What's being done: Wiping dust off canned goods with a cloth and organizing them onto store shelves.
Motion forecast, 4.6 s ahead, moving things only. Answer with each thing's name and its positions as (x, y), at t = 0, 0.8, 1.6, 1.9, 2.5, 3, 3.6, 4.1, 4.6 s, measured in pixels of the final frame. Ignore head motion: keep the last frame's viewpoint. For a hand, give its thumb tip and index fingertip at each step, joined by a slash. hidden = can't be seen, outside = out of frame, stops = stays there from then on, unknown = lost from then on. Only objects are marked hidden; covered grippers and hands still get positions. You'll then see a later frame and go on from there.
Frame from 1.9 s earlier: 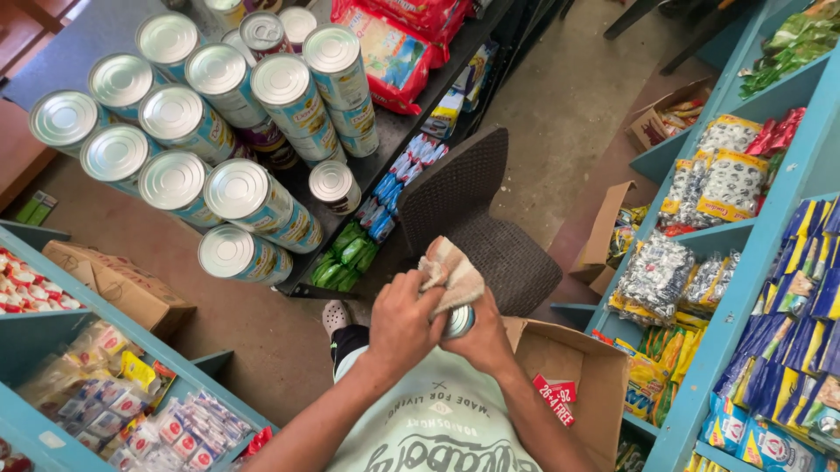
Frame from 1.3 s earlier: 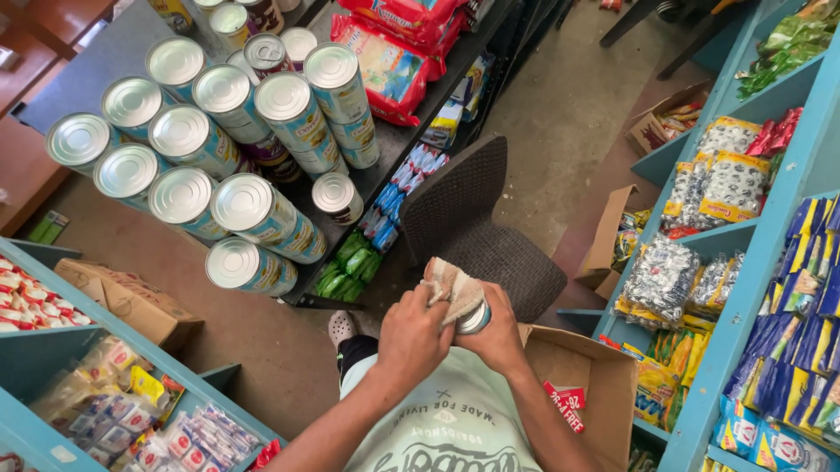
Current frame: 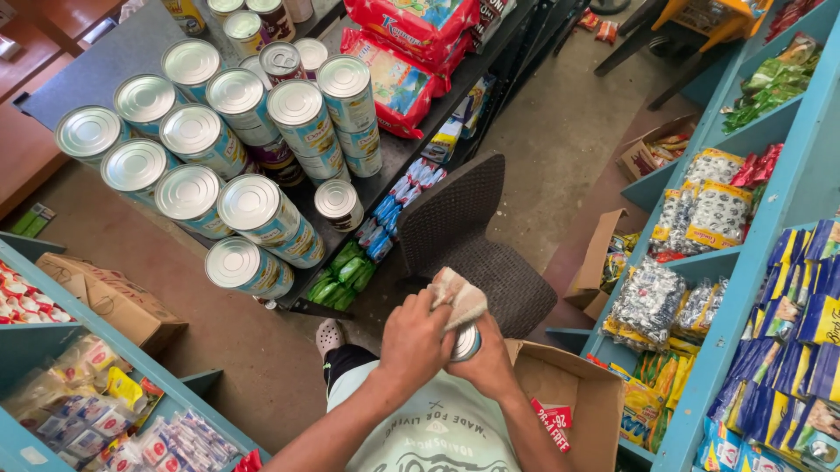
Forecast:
beige striped cloth: (459, 296) (477, 324) (464, 320) (479, 330) (457, 299) (462, 296) (437, 300) (284, 323) (157, 444)
light blue milk can: (463, 342) hidden (467, 356) (463, 357) (452, 360) (448, 352) (420, 352) (313, 363) (220, 376)
left hand: (450, 331)/(447, 310) (463, 362)/(464, 340) (451, 352)/(454, 335) (462, 363)/(469, 344) (425, 327)/(451, 326) (415, 309)/(458, 319) (397, 319)/(433, 330) (249, 352)/(309, 332) (150, 445)/(90, 445)
right hand: (445, 359)/(460, 312) (454, 354)/(475, 305) (448, 369)/(467, 319) (452, 369)/(473, 313) (433, 392)/(444, 325) (419, 372)/(454, 314) (419, 392)/(425, 316) (305, 396)/(288, 330) (230, 337)/(234, 347)

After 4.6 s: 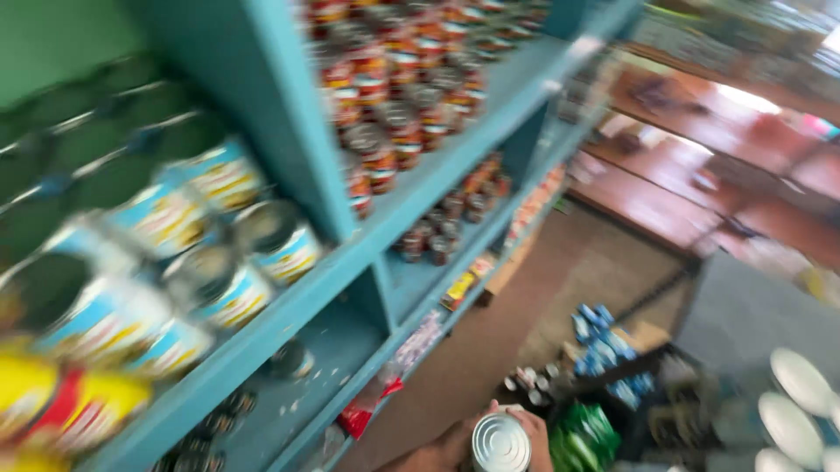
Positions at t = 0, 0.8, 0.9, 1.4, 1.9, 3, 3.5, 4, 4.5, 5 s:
beige striped cloth: outside (330, 321) (247, 296) (122, 189) (181, 196) (200, 209) (191, 183) (419, 393) outside (674, 459)
light blue milk can: (500, 443) (364, 349) (332, 327) (149, 263) (178, 266) hidden (186, 263) hidden hidden hidden
left hand: (488, 453)/(496, 413) (336, 386)/(303, 338) (269, 359)/(214, 305) (89, 253)/(83, 203) (173, 246)/(153, 211) (167, 228)/(159, 228) (149, 232)/(123, 203) unknown
right hand: (515, 418)/(504, 418) (368, 340)/(350, 267) (331, 336)/(317, 240) (181, 267)/(162, 202) (187, 292)/(221, 223) (221, 302)/(242, 251) (202, 295)/(226, 193) outside outside outside

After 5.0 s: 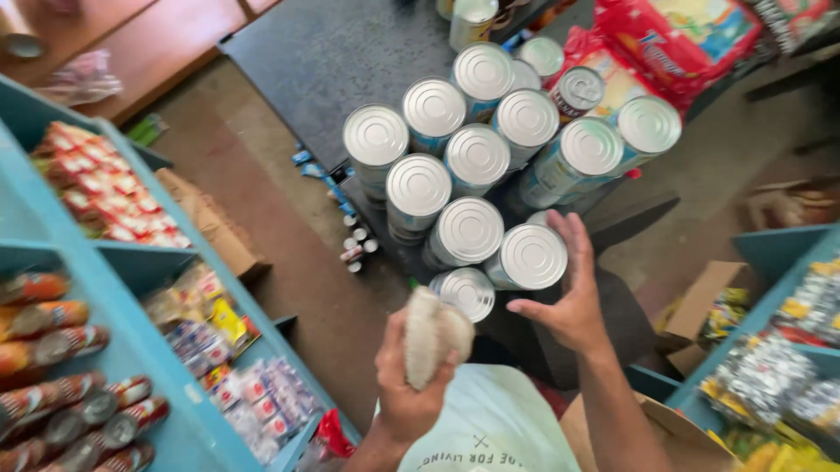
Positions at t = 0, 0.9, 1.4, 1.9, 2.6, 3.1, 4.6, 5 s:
beige striped cloth: (433, 336) (648, 395) (716, 437) (708, 443) (583, 346) (569, 334) (725, 418) (679, 389)
light blue milk can: (529, 258) (610, 438) (645, 442) (651, 432) (658, 420) (652, 424) outside (703, 466)
left hand: (448, 357)/(428, 320) (656, 438)/(654, 392) (699, 468)/(714, 441) outside/(703, 442) (580, 343)/(571, 351) (572, 359)/(553, 358) (662, 397)/(651, 419) (630, 385)/(626, 384)
right hand: (509, 308)/(569, 216) outside/(627, 397) (621, 457)/(660, 394) (619, 434)/(656, 385) (638, 450)/(672, 390) (645, 456)/(664, 388) outside/(680, 407) outside/(678, 411)

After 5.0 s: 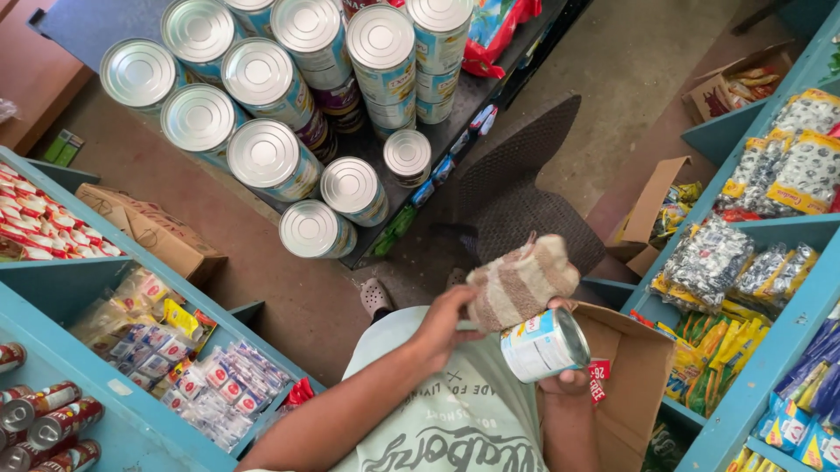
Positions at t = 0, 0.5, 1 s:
beige striped cloth: (521, 282) (490, 336) (459, 278)
light blue milk can: (545, 346) (532, 390) (530, 367)
left hand: (474, 288)/(480, 289) (487, 309)/(499, 311) (444, 266)/(456, 259)
right hand: (533, 364)/(517, 301) (544, 387)/(518, 316) (531, 401)/(513, 332)

